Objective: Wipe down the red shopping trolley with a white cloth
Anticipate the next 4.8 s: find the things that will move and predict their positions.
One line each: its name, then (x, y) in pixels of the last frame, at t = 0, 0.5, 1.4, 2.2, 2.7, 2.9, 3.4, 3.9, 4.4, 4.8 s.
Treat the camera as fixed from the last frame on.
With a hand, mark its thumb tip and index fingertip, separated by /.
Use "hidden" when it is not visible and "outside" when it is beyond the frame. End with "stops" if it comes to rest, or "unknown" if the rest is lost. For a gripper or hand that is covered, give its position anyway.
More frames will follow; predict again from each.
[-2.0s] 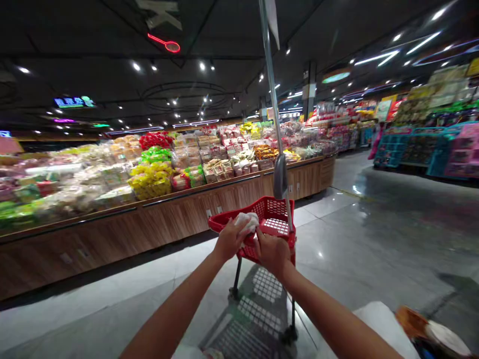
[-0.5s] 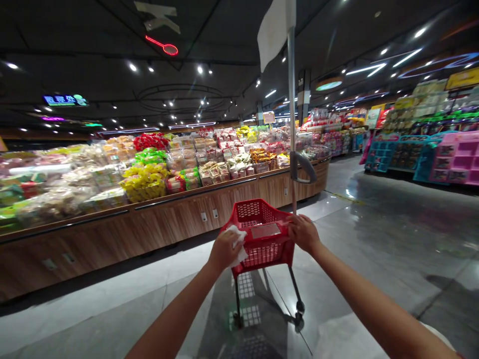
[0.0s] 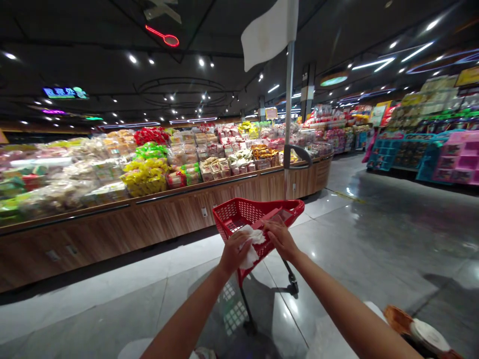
red shopping trolley: (253, 225) (247, 235) (238, 244) (235, 244) (231, 246) (231, 247) (228, 246) (226, 246) (229, 249) (235, 247)
white cloth: (250, 245) (233, 236) (254, 246) (244, 251) (259, 250) (227, 259) (246, 244) (223, 255) (212, 266) (233, 261)
left hand: (251, 241)/(255, 240) (233, 233)/(236, 234) (260, 245)/(263, 240) (237, 250)/(240, 248) (256, 248)/(259, 240) (226, 254)/(230, 248) (255, 243)/(257, 238) (232, 245)/(233, 250) (214, 258)/(217, 254) (240, 254)/(240, 250)
right hand: (268, 232)/(259, 226) (277, 222)/(272, 235) (270, 237)/(274, 240) (269, 234)/(274, 238) (267, 234)/(272, 237) (267, 233)/(272, 239) (267, 233)/(272, 238) (263, 233)/(267, 238) (271, 228)/(275, 232) (251, 246)/(252, 249)

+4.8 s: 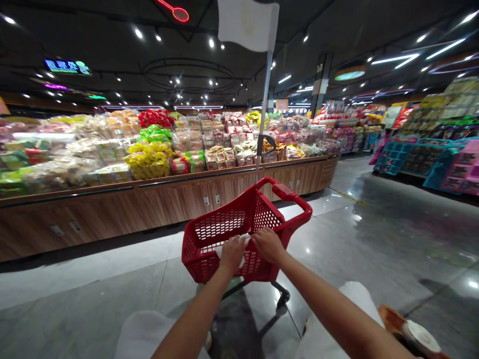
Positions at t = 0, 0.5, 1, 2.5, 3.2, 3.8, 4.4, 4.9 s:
red shopping trolley: (239, 235) (252, 234) (257, 226) (271, 228) stops
white cloth: (237, 249) (219, 275) (237, 264) (255, 258) (256, 260) (272, 255) (256, 261) (247, 255)
left hand: (243, 243)/(243, 239) (219, 275)/(227, 264) (241, 268)/(243, 261) (255, 257)/(256, 253) (255, 259)/(259, 254) (279, 262)/(280, 251) (264, 266)/(263, 254) (242, 260)/(253, 257)
right hand: (257, 236)/(257, 240) (273, 227)/(274, 232) (244, 253)/(244, 251) (253, 222)/(255, 228) (282, 250)/(278, 251) (281, 255)/(277, 259) (276, 255)/(273, 261) (278, 259)/(279, 269)

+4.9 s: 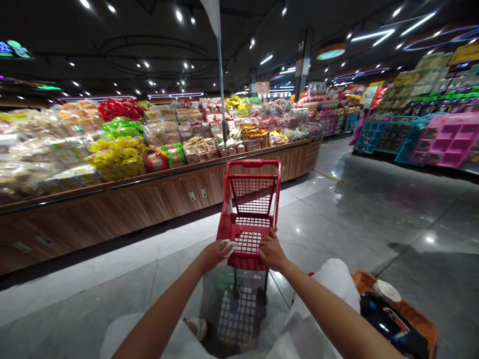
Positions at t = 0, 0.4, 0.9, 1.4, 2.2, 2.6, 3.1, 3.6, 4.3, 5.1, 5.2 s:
red shopping trolley: (250, 216) (250, 216) (242, 212) (236, 219) (220, 225) (210, 223) (205, 223) (207, 224) (216, 224) (228, 229) (228, 227)
white cloth: (229, 248) (249, 254) (241, 239) (225, 233) (205, 238) (228, 244) (206, 238) (227, 240) (225, 239) (148, 218) (159, 220)
left hand: (224, 254)/(235, 250) (248, 259)/(256, 250) (242, 253)/(246, 248) (224, 242)/(228, 240) (209, 242)/(216, 236) (234, 246)/(237, 239) (211, 236)/(211, 233) (228, 239)/(233, 235) (226, 238)/(230, 234) (142, 225)/(156, 218) (160, 221)/(168, 216)
right hand: (258, 249)/(260, 258) (277, 238)/(276, 245) (251, 243)/(247, 243) (246, 267)/(240, 256) (237, 260)/(238, 255) (243, 246)/(244, 245) (246, 241)/(246, 241) (248, 241)/(250, 243) (242, 239)/(240, 240) (262, 232)/(261, 237) (262, 233)/(259, 235)

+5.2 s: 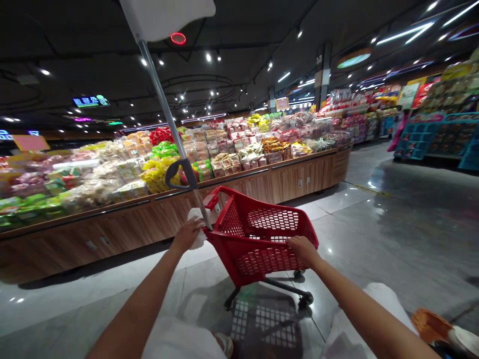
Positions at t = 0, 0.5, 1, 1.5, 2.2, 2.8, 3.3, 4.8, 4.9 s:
red shopping trolley: (256, 237) (254, 240) (246, 234) (244, 237) (240, 240) (250, 234) (260, 230) (257, 229) (256, 229)
white cloth: (197, 226) (195, 233) (208, 248) (196, 249) (219, 246) (220, 228) hidden (245, 218) (243, 216)
left hand: (198, 227)/(204, 223) (208, 235)/(211, 235) (216, 252)/(220, 242) (198, 243)/(202, 238) (224, 247)/(230, 243) (220, 223)/(225, 219) unknown
right hand: (291, 246)/(288, 248) (282, 236)/(281, 236) (216, 230)/(214, 232) (219, 234)/(220, 240) (238, 236)/(246, 239) (279, 212)/(283, 211) (273, 223)/(278, 230) (271, 223)/(275, 229) (270, 222)/(275, 228)

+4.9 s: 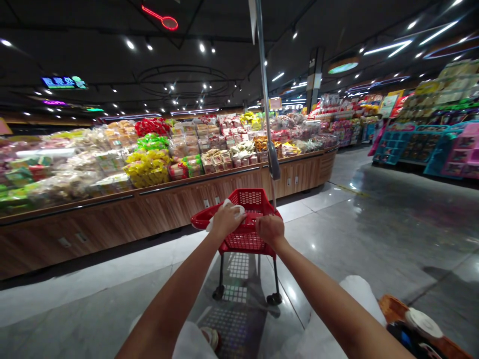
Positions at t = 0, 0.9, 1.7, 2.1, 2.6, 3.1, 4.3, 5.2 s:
red shopping trolley: (244, 225) (247, 226) (267, 223) (264, 225) (254, 223) (245, 226) (228, 235) (225, 235)
white cloth: (231, 212) (233, 211) (263, 229) (250, 225) (271, 222) (261, 221) (237, 236) (243, 231)
left hand: (245, 214)/(244, 213) (239, 214)/(243, 215) (267, 226)/(270, 226) (250, 219)/(252, 219) (274, 227)/(283, 221) (263, 221)/(269, 217) (238, 230)/(241, 227) (251, 228)/(252, 223)
right hand: (258, 219)/(262, 225) (266, 221)/(269, 228) (274, 220)/(270, 225) (288, 224)/(285, 235) (290, 213)/(297, 224) (278, 215)/(281, 223) (273, 216)/(275, 226) (270, 217)/(272, 226)

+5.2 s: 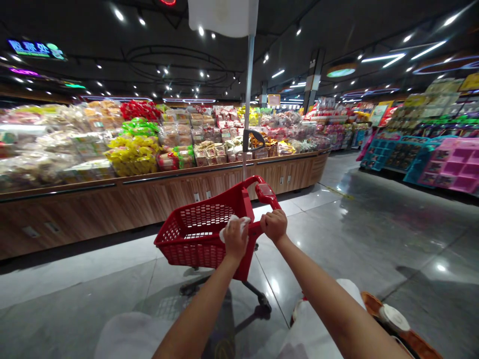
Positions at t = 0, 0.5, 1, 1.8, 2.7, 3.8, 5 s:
red shopping trolley: (214, 231) (215, 231) (215, 231) (216, 232) (220, 235) (239, 221) (250, 219)
white cloth: (234, 228) (224, 239) (231, 238) (247, 237) (243, 240) (231, 261) (240, 264)
left hand: (242, 225)/(244, 220) (224, 236)/(225, 229) (232, 236)/(233, 230) (248, 234)/(248, 227) (245, 236)/(245, 230) (228, 266)/(236, 256) (241, 267)/(244, 261)
right hand: (262, 214)/(263, 224) (265, 215)/(267, 224) (267, 217)/(270, 223) (273, 215)/(275, 222) (252, 226)/(253, 226) (241, 238)/(240, 244) (249, 259)/(252, 267)

